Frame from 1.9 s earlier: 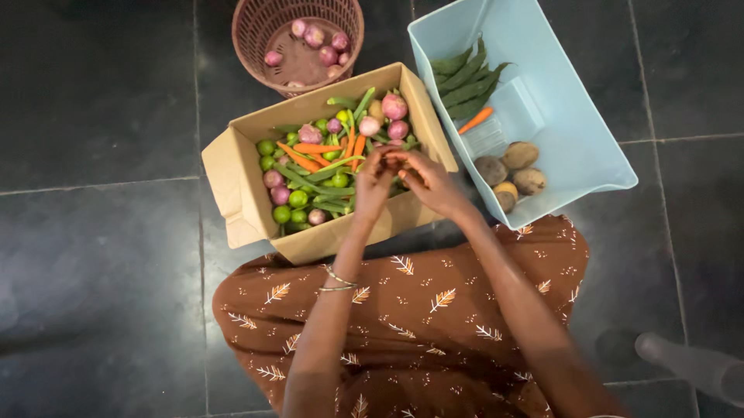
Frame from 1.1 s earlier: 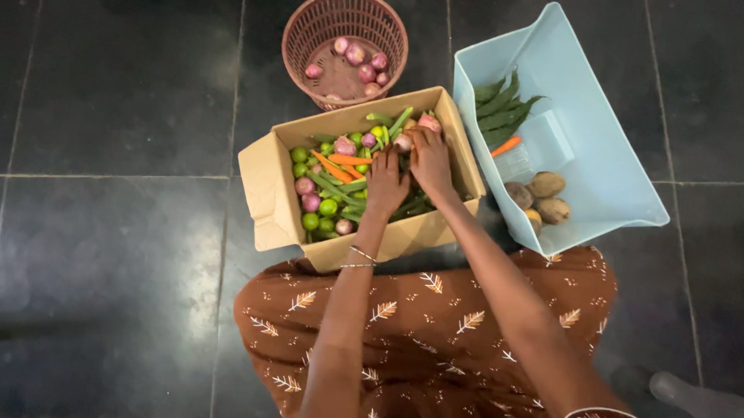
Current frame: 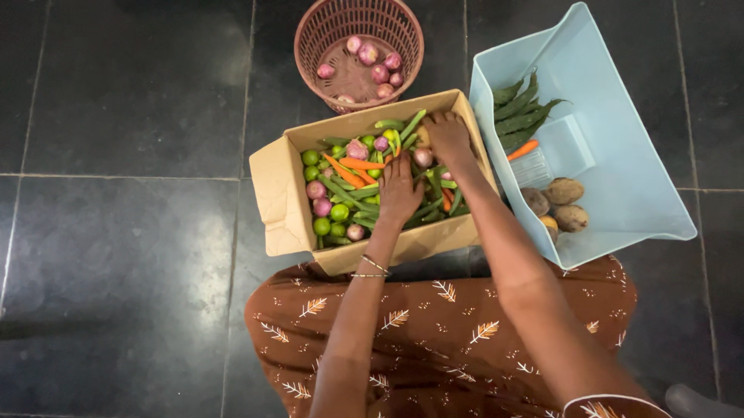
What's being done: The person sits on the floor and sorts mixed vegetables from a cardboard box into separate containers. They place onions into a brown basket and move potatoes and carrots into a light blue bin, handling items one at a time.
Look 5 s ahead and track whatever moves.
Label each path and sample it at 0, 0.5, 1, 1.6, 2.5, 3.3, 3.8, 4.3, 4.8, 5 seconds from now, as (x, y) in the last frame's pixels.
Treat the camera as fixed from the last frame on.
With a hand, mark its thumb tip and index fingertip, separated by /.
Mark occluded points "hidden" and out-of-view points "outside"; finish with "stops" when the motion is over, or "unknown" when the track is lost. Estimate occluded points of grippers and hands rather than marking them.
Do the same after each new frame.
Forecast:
large tan potato: (423, 136) (424, 140) (420, 131) (388, 177) (395, 176) (394, 173) stops
small yellow potato: hidden hidden hidden hidden hidden hidden hidden (436, 163) (415, 178) (412, 174)
left hand: (423, 180)/(403, 151) (424, 180)/(403, 152) (415, 176)/(397, 146) (369, 168)/(365, 159) (403, 182)/(378, 157) (406, 180)/(381, 158) (407, 178)/(382, 155) (402, 185)/(383, 157) (400, 187)/(397, 165) (412, 195)/(407, 170)
right hand: (433, 145)/(424, 118) (430, 148)/(422, 128) (422, 153)/(414, 120) (396, 198)/(404, 164) (435, 142)/(432, 129) (433, 150)/(436, 136) (433, 147)/(437, 129) (425, 177)/(435, 151) (406, 181)/(414, 166) (415, 176)/(413, 164)

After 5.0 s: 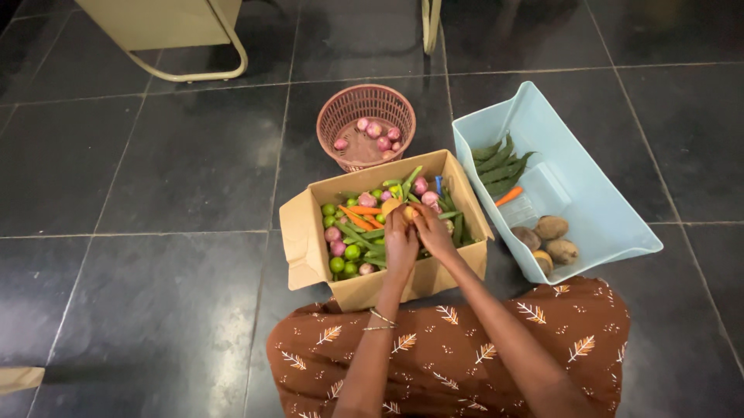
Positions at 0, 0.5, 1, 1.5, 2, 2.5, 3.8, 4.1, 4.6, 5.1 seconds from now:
small yellow potato: (410, 212) (421, 225) (454, 209) (531, 199) (564, 212) hidden (533, 248) stops
left hand: (409, 226)/(403, 205) (411, 218)/(414, 215) (438, 212)/(445, 208) (514, 197)/(521, 191) (558, 218)/(553, 208) (530, 253)/(528, 244) (521, 224)/(525, 217) (467, 221)/(468, 214) (390, 232)/(385, 213) (388, 235)/(383, 218)
right hand: (413, 214)/(411, 206) (421, 230)/(419, 215) (458, 215)/(456, 200) (535, 203)/(536, 189) (565, 214)/(567, 204) (539, 256)/(540, 256) (536, 218)/(528, 197) (479, 224)/(471, 196) (403, 228)/(398, 201) (404, 231)/(403, 205)

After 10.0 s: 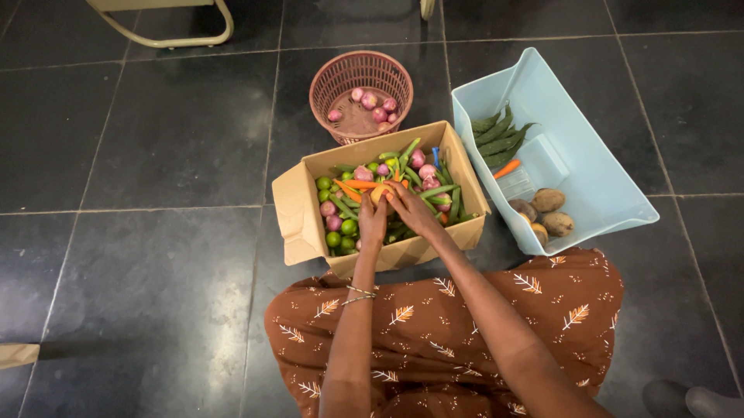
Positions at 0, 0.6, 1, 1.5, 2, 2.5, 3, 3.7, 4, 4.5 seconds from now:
large tan potato: (380, 193) (386, 198) (384, 200) (382, 193) (379, 194) (380, 198) (378, 197) (388, 195) (394, 194) (414, 192)
left hand: (382, 195)/(374, 190) (372, 193)/(370, 189) (369, 193)/(366, 189) (391, 194)/(377, 184) (385, 191)/(376, 183) (375, 188)/(377, 185) (362, 192)/(368, 189) (370, 190)/(371, 185) (392, 195)/(388, 183) (405, 187)/(405, 182)
right hand: (388, 196)/(387, 183) (383, 210)/(382, 183) (389, 207)/(381, 181) (387, 210)/(384, 178) (386, 214)/(382, 179) (383, 216)/(381, 181) (380, 217)/(381, 183) (387, 203)/(390, 181) (400, 191)/(400, 180) (422, 196)/(421, 179)

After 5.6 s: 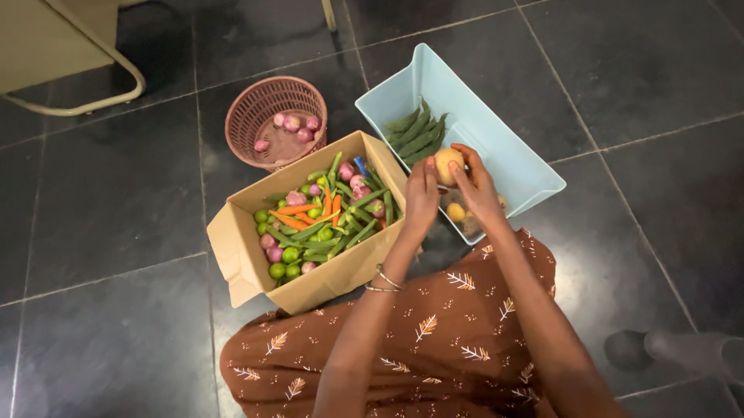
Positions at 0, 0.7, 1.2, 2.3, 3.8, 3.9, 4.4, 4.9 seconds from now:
large tan potato: (449, 166) (469, 166) (471, 167) (476, 181) (475, 206) stops
left hand: (430, 159)/(438, 159) (460, 165)/(459, 149) (461, 165)/(462, 151) (462, 186)/(464, 168) (448, 184)/(449, 164) (436, 189)/(436, 169) (341, 220)/(335, 206) (279, 242)/(273, 232)
right hand: (452, 164)/(452, 147) (477, 161)/(472, 152) (479, 162)/(475, 153) (490, 173)/(486, 165) (458, 180)/(448, 162) (447, 184)/(435, 166) (343, 223)/(330, 205) (295, 244)/(282, 229)

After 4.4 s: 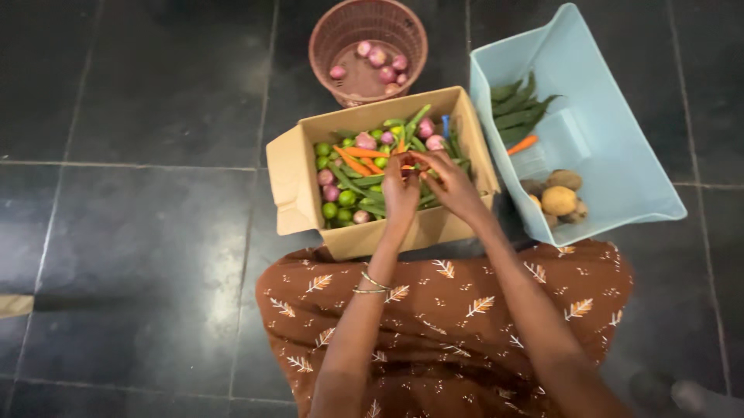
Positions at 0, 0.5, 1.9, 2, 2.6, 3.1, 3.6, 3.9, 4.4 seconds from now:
purple onion: (432, 153) (432, 153) (432, 153) (432, 153) (432, 153) (432, 153) (423, 153) (417, 153) (364, 168)
left hand: (413, 172)/(412, 156) (337, 177)/(335, 165) (364, 178)/(369, 165) (367, 178)/(372, 165) (373, 171)/(372, 152) (374, 173)/(374, 154) (374, 171)/(374, 161) (376, 174)/(375, 163) (362, 178)/(358, 161)
right hand: (421, 176)/(414, 153) (356, 184)/(347, 165) (417, 146)/(420, 142) (419, 150)/(421, 146) (396, 153)/(397, 150) (379, 156)/(379, 150) (419, 152)/(428, 139) (412, 155)/(412, 146) (369, 179)/(360, 158)

